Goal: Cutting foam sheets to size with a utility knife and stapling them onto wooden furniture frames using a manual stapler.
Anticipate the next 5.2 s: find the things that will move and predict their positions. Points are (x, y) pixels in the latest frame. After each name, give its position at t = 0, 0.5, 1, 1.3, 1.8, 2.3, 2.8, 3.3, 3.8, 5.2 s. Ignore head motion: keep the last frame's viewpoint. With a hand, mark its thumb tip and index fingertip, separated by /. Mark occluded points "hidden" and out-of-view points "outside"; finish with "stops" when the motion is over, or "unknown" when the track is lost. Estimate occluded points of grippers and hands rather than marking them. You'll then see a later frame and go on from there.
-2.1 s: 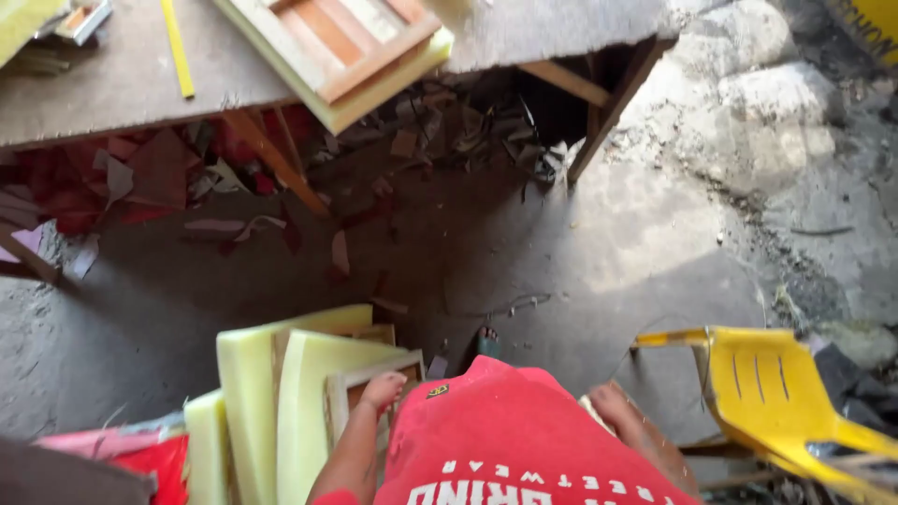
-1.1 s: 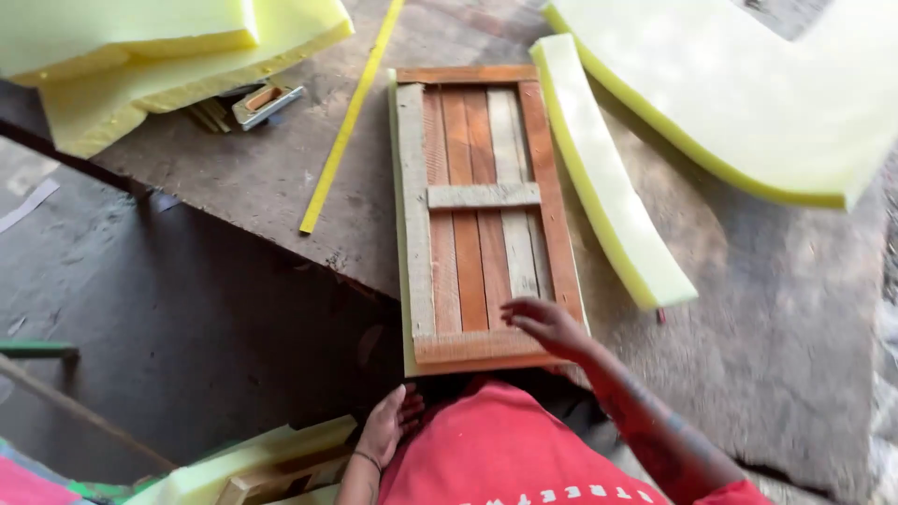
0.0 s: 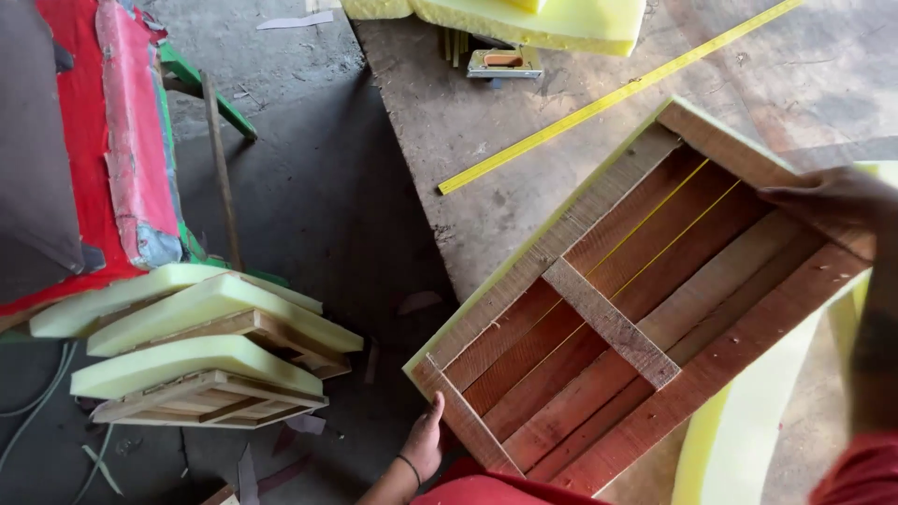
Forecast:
foam-backed slatted wooden frame: (624, 311) (543, 307) (332, 348) outside (356, 426) (359, 413) (261, 477) (211, 454) (196, 427) (196, 427)
left hand: (432, 435)/(441, 391) (386, 462)/(385, 439) outside outside outside outside outside outside outside outside

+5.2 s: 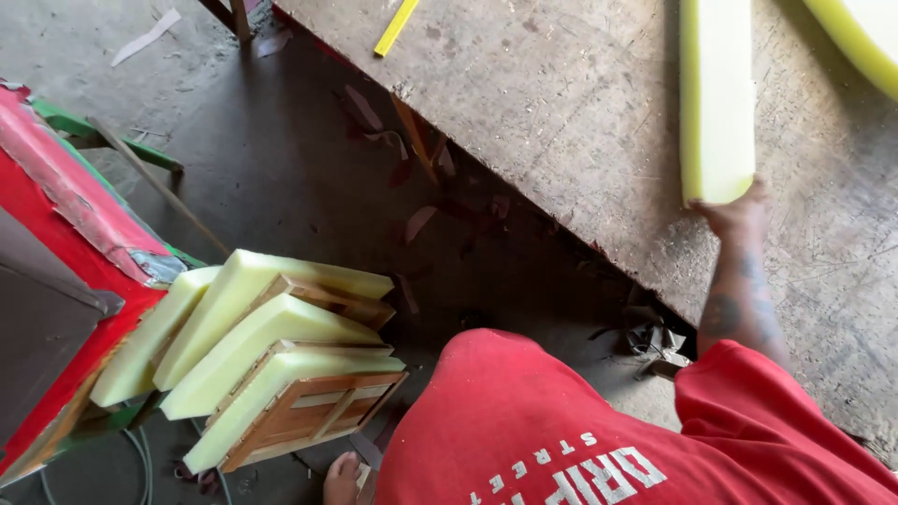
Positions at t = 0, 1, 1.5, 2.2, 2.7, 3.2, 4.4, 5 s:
long narrow foam strip: (718, 84) (595, 156) (550, 97) (410, 194) (425, 175) (367, 199) (163, 358) (123, 318)
left hand: (352, 451)/(352, 455) (377, 490)/(384, 492) (440, 451)/(442, 452) (425, 327)/(412, 323) (452, 291)/(438, 285) (425, 318)/(419, 313) (156, 366)/(189, 370) (274, 264)/(251, 265)
right hand: (718, 173)/(738, 176) (637, 318)/(683, 279) (630, 223)/(668, 169) (587, 220)/(590, 165) (601, 204)/(602, 161) (556, 225)/(548, 179) (462, 226)/(451, 208) (588, 271)/(591, 266)

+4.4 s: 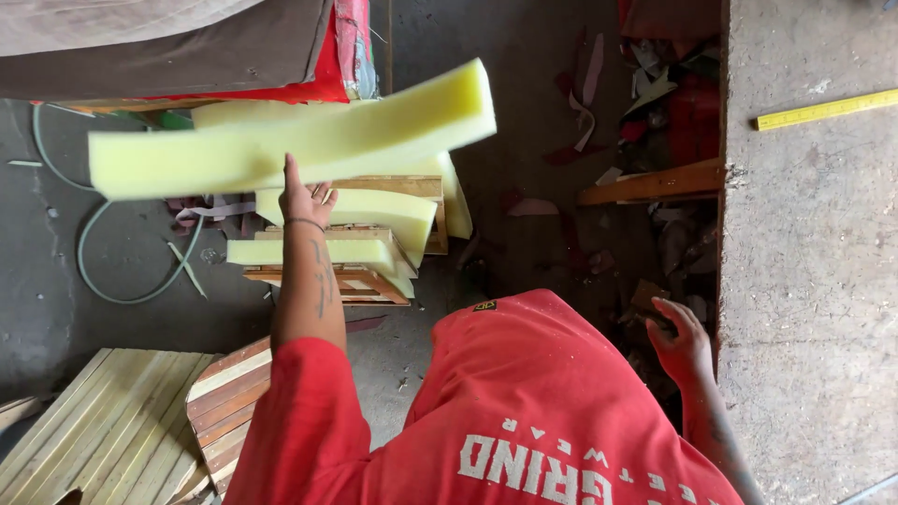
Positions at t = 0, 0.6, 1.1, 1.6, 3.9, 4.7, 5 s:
long narrow foam strip: (295, 147) (338, 118) hidden hidden hidden hidden hidden
thin hacksaw blade: (875, 489) (875, 489) (874, 472) (878, 449) hidden outside outside
left hand: (290, 155)/(300, 173) (477, 186)/(459, 167) (725, 233)/(742, 204) (751, 276)/(780, 251) outside outside outside/(840, 262)
right hand: (646, 319)/(655, 297) (682, 435)/(684, 430) (802, 474)/(821, 498) (805, 466)/(821, 466) outside outside outside

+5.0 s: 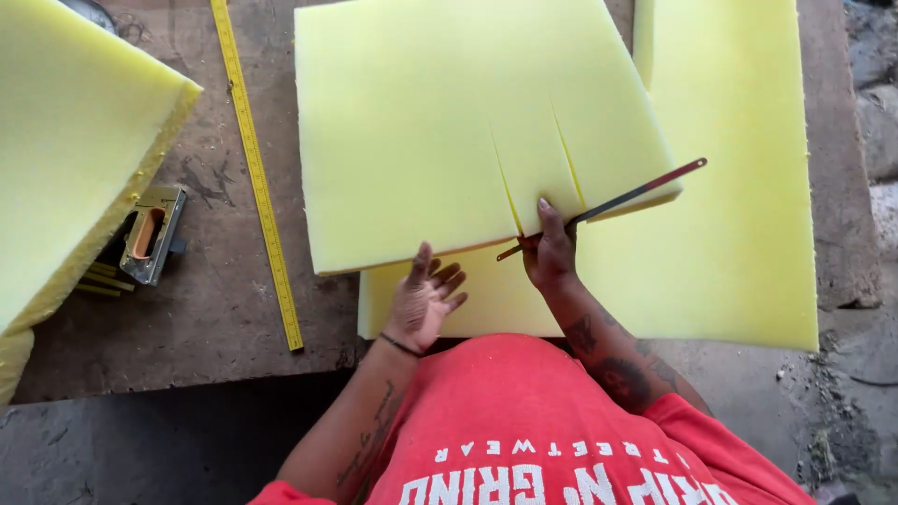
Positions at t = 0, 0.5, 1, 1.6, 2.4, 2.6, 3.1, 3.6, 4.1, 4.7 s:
thin hacksaw blade: (610, 205) (768, 168) (857, 240) (753, 287) (638, 297) (527, 253) (509, 246) (497, 234) (501, 237) (492, 232)
wide foam sheet with slits: (456, 133) (350, 109) (353, 124) (92, 114) (143, 131) stops
rectangular foam piece with torn edge: hidden (687, 73) (752, 81) (785, 148) (455, 198) (453, 201) (443, 206) (439, 204) (441, 203) (432, 208)
left hand: (419, 244)/(438, 255) (337, 168)/(320, 155) (255, 168)/(267, 145) (152, 225)/(181, 215) (415, 231)/(388, 190) (411, 234)/(384, 202) (408, 242)/(392, 222) (398, 228)/(380, 207) (401, 221)/(385, 202) (466, 191)/(461, 153)
right hand: (543, 200)/(549, 194) (676, 157)/(686, 158) (836, 198)/(827, 219) (743, 257)/(729, 262) (596, 293)/(586, 284) (505, 280)/(514, 269) (482, 285)/(492, 272) (480, 273)/(491, 259) (479, 272)/(483, 268) (472, 271)/(489, 257)

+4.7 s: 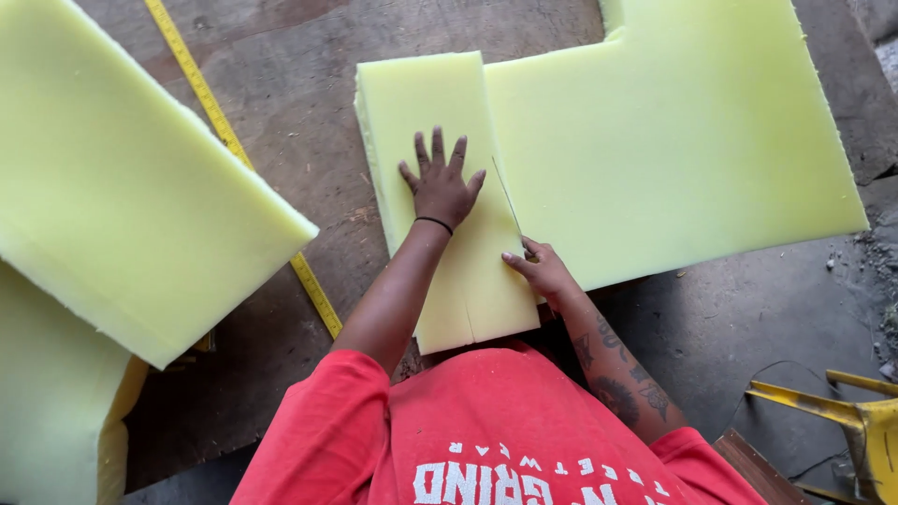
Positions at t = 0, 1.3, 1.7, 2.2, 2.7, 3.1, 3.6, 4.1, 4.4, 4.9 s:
thin hacksaw blade: (511, 210) (484, 104) (482, 109) (473, 87) (489, 134) (502, 186) (519, 273) (541, 382) (615, 360) (520, 147)
rectangular foam piece with torn edge: (449, 203) (443, 195) (443, 195) (443, 195) (443, 195) (443, 195) (443, 195) (443, 195) (437, 199) (264, 131)
left hand: (476, 178)/(460, 143) (478, 174)/(458, 143) (478, 175)/(457, 143) (477, 173)/(456, 143) (478, 172)/(458, 142) (478, 173)/(459, 140) (479, 171)/(459, 138) (455, 174)/(430, 139) (396, 210)/(379, 195) (287, 151)/(247, 106)
right hand: (503, 254)/(514, 235) (492, 158)/(489, 115) (498, 167)/(496, 131) (484, 127)/(478, 106) (503, 181)/(493, 154) (519, 235)/(506, 205) (537, 330)/(526, 296) (570, 470)/(564, 432) (601, 443)/(613, 416) (536, 227)/(533, 192)

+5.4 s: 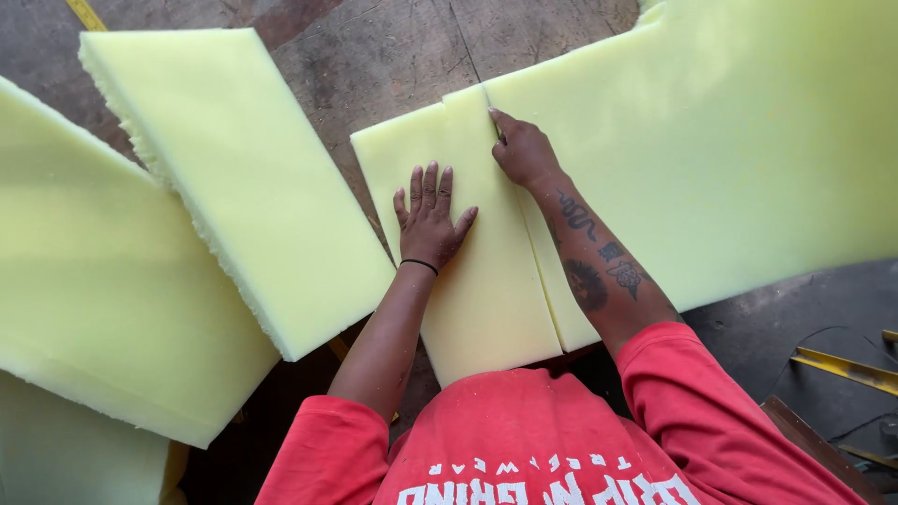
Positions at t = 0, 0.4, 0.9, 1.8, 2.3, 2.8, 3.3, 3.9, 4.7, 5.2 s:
thin hacksaw blade: (485, 95) (514, 191) (591, 396) (424, 113) (423, 114) (454, 213) (483, 299) (577, 400) (609, 191) (614, 191)
notched rectangular foam piece: (456, 245) (456, 245) (456, 245) (456, 245) (456, 245) (456, 245) (456, 245) (455, 236) (490, 251) (466, 272)
left hand: (476, 209)/(449, 172) (475, 203)/(449, 168) (468, 196)/(450, 161) (439, 183)/(428, 153) (433, 176)/(427, 148) (432, 175)/(426, 145) (432, 175)/(426, 146) (401, 201)/(378, 170) (430, 311)/(431, 299) (434, 332)/(409, 297)
right hand: (501, 142)/(491, 109) (531, 251)/(525, 221) (613, 490)/(617, 448) (441, 166)/(434, 129) (444, 178)/(438, 140) (469, 265)/(462, 226) (497, 358)/(492, 323) outside/(591, 472) (586, 267)/(600, 233) (585, 265)/(607, 221)

